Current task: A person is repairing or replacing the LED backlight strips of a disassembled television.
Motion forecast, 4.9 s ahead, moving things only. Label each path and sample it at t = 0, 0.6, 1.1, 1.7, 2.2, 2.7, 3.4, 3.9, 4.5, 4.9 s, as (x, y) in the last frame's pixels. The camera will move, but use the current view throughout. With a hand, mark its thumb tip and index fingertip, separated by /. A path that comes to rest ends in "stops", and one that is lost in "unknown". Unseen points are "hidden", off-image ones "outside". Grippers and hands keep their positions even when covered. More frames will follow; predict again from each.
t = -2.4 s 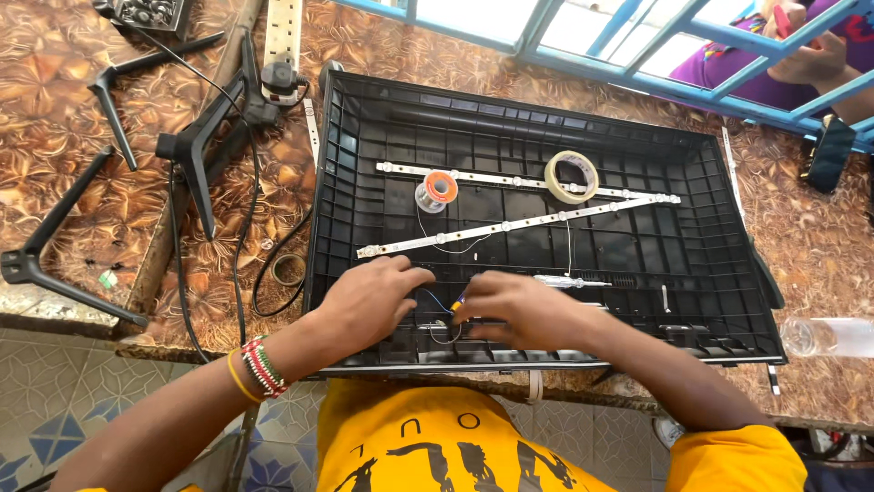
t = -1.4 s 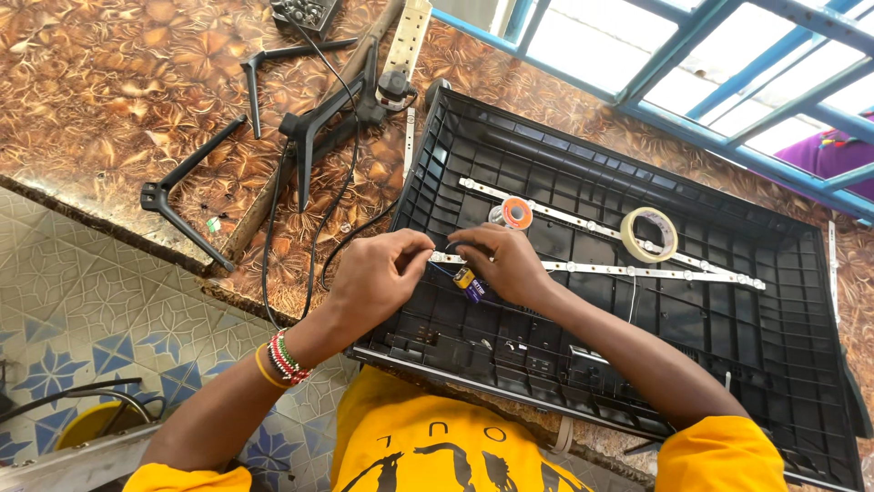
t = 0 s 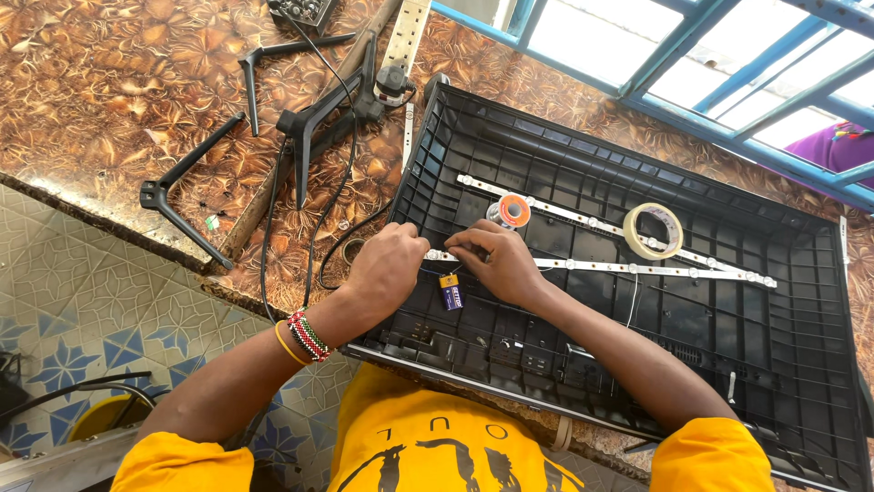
small white LED strip piece with round lens: (434, 254) (434, 254) (434, 254) (434, 254) (434, 254) (434, 254) (433, 253) (455, 258) (503, 343) (506, 355)
left hand: (420, 252)/(417, 255) (421, 251)/(417, 256) (421, 250)/(415, 255) (422, 249)/(416, 253) (420, 249)/(414, 255) (415, 250)/(415, 251) (415, 250)/(418, 242) (432, 254)/(443, 234) (480, 347)/(491, 320) (482, 352)/(492, 332)
right hand: (454, 250)/(450, 243) (453, 250)/(449, 243) (449, 251)/(446, 244) (449, 252)/(446, 246) (449, 252)/(448, 245) (449, 250)/(447, 244) (438, 264)/(437, 246) (465, 269)/(459, 251) (506, 349)/(527, 325) (509, 358)/(539, 338)

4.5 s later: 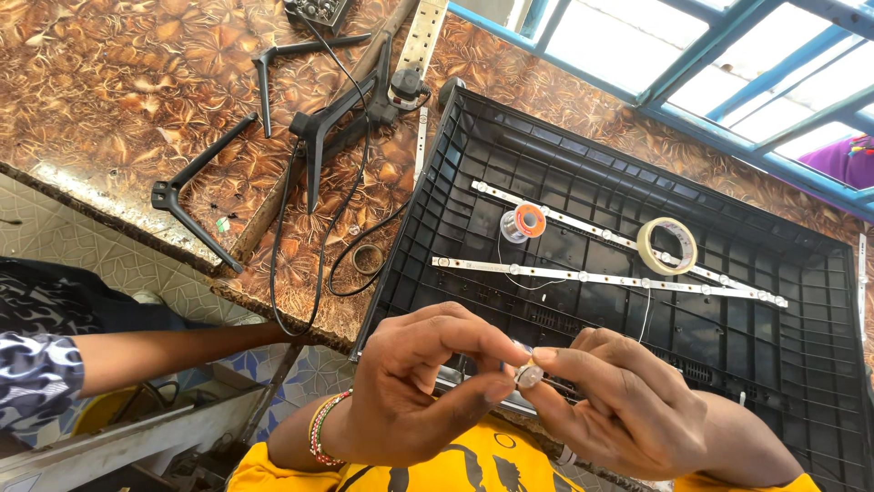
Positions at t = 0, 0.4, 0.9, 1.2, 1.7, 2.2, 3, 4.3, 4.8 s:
purple and yellow 9V battery with wire leads: hidden hidden hidden (574, 359) (548, 389) hidden hidden hidden (511, 359)
small white LED strip piece with round lens: (529, 374) (532, 388) (534, 380) (575, 310) (540, 360) (518, 409) (519, 419) (511, 403) (491, 316)
left hand: (507, 381)/(518, 353) (509, 388)/(519, 366) (512, 381)/(520, 349) (508, 355)/(516, 346) (530, 376)/(550, 325) (512, 386)/(553, 348) (508, 378)/(523, 376) (502, 408)/(489, 407) (468, 344)/(474, 350)
right hand: (527, 375)/(552, 355) (530, 384)/(565, 369) (536, 380)/(562, 362) (578, 327)/(588, 298) (546, 372)/(548, 350) (527, 425)/(521, 392) (528, 438)/(521, 404) (525, 411)/(512, 393) (492, 322)/(495, 312)

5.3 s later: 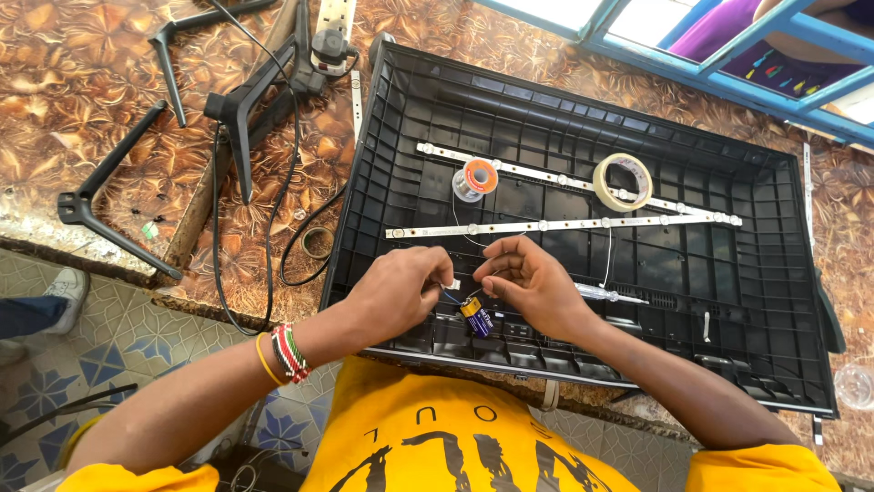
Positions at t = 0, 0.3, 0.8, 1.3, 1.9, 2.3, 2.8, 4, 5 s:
left hand: (436, 290)/(445, 283) (438, 281)/(456, 263) (435, 279)/(455, 266) (438, 277)/(458, 264) (440, 279)/(459, 266) (440, 278)/(455, 270) (441, 277)/(455, 271) (442, 280)/(455, 270) (449, 277)/(466, 263)
right hand: (486, 285)/(485, 252) (481, 282)/(485, 254) (485, 282)/(472, 273) (475, 282)/(473, 274) (474, 285)/(473, 276) stops

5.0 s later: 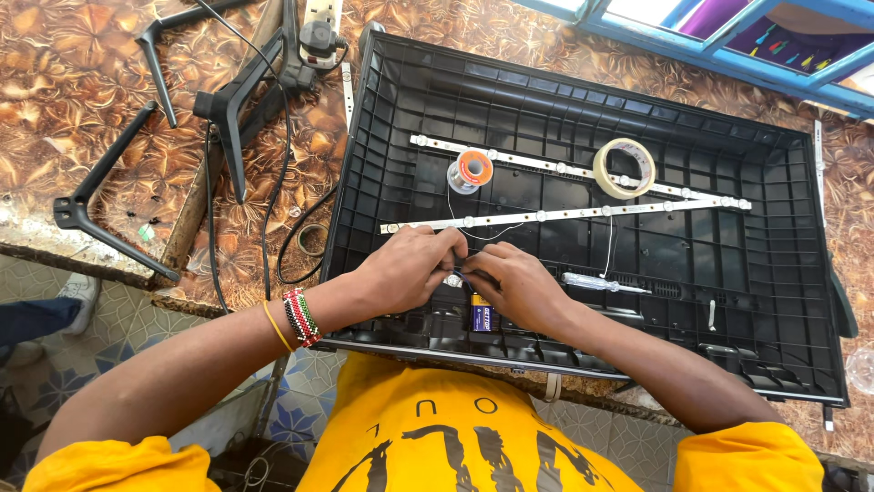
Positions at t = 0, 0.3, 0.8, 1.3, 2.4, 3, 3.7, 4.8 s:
left hand: (446, 269)/(463, 255) (444, 269)/(461, 257) (444, 270)/(461, 258) (446, 270)/(461, 258) (445, 272)/(459, 261) (444, 272)/(458, 262) (445, 281)/(459, 267) (438, 284)/(449, 268)

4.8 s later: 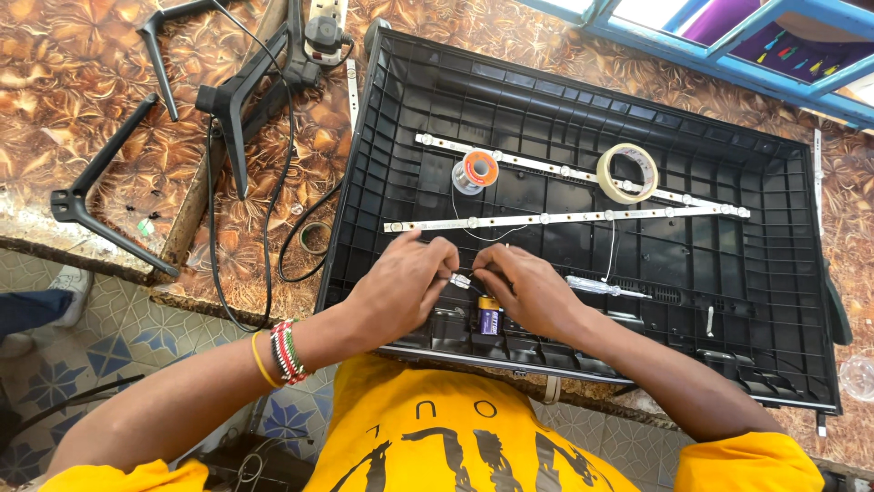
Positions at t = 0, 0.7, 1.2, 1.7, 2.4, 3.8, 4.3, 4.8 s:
purple and yellow 9V battery with wire leads: (489, 316) (490, 317) (489, 317) (488, 318) (488, 319) (492, 321) (501, 323) (515, 327)
small white LED strip piece with round lens: (460, 280) (460, 280) (460, 280) (460, 280) (460, 280) (455, 278) (475, 308) (501, 379)
left hand: (441, 285)/(454, 269) (448, 275)/(463, 266) (451, 276)/(464, 268) (451, 274)/(464, 267) (451, 274)/(464, 268) (448, 322)/(454, 300) (464, 321)/(473, 295) (488, 377)/(496, 356)
right hand: (479, 275)/(476, 266) (478, 280)/(475, 276) (477, 283)/(475, 276) (478, 282)/(474, 278) (477, 283)/(475, 278) (461, 283)/(457, 270) (484, 317)/(499, 283) (508, 368)/(544, 337)

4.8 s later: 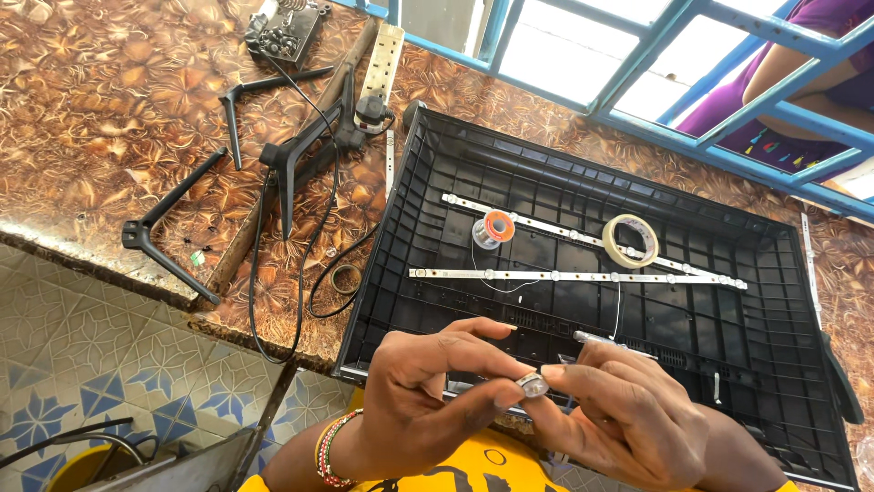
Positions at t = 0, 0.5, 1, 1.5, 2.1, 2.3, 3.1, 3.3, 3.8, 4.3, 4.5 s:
purple and yellow 9V battery with wire leads: (533, 366) (561, 361) (566, 363) hidden hidden hidden hidden hidden hidden hidden hidden
small white LED strip piece with round lens: (533, 385) (531, 389) (533, 392) (518, 367) (524, 369) (523, 371) (534, 383) (535, 385) (537, 388) (536, 379) (539, 378)
left hand: (518, 391)/(523, 377) (516, 386)/(518, 382) (516, 382)/(520, 386) (500, 364)/(501, 352) (506, 371)/(498, 364) (501, 372)/(492, 372) (516, 378)/(508, 378) (516, 378)/(510, 378) (516, 382)/(509, 382) (518, 382)/(508, 378) (525, 382)/(512, 378)
right hand: (529, 398)/(563, 366) (523, 388)/(567, 368) (522, 387)/(563, 373) (519, 378)/(555, 354) (553, 379)/(538, 357) (556, 374)/(538, 361) (561, 379)/(555, 373) (564, 382)/(557, 376) (574, 383)/(553, 379) (561, 378)/(547, 368) (566, 370)/(550, 370)

